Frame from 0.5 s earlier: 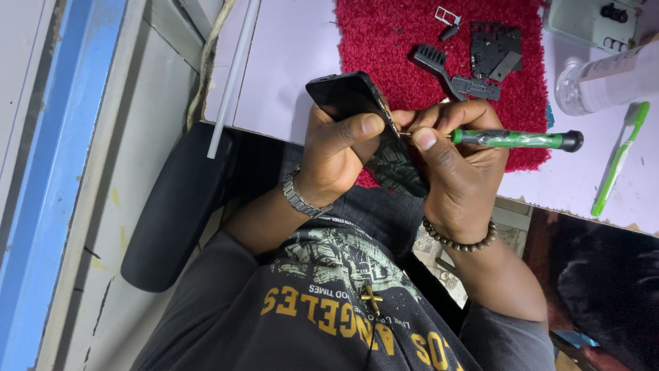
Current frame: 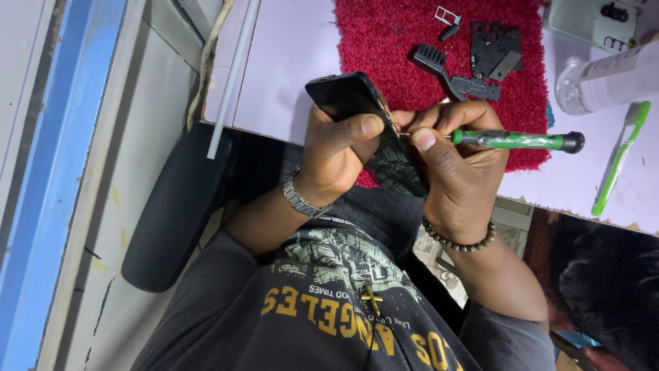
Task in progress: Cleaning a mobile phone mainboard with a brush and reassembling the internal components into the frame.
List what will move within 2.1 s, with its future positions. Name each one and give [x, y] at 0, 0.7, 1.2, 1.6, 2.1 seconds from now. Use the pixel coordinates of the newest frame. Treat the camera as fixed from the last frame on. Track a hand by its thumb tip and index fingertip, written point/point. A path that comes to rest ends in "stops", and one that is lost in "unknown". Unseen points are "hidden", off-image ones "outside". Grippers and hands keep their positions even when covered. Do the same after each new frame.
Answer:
black smartphone frame: [368, 134] [368, 135] [370, 140] [365, 147] [360, 148]
green precision screwdriver: [500, 139] [501, 141] [503, 151] [496, 195] [489, 199]
left hand: [380, 120]/[379, 118] [379, 121]/[380, 115] [378, 127]/[381, 119] [374, 153]/[362, 133] [367, 160]/[357, 138]
right hand: [417, 131]/[441, 132] [418, 132]/[442, 134] [417, 139]/[443, 143] [412, 168]/[436, 172] [407, 174]/[433, 177]

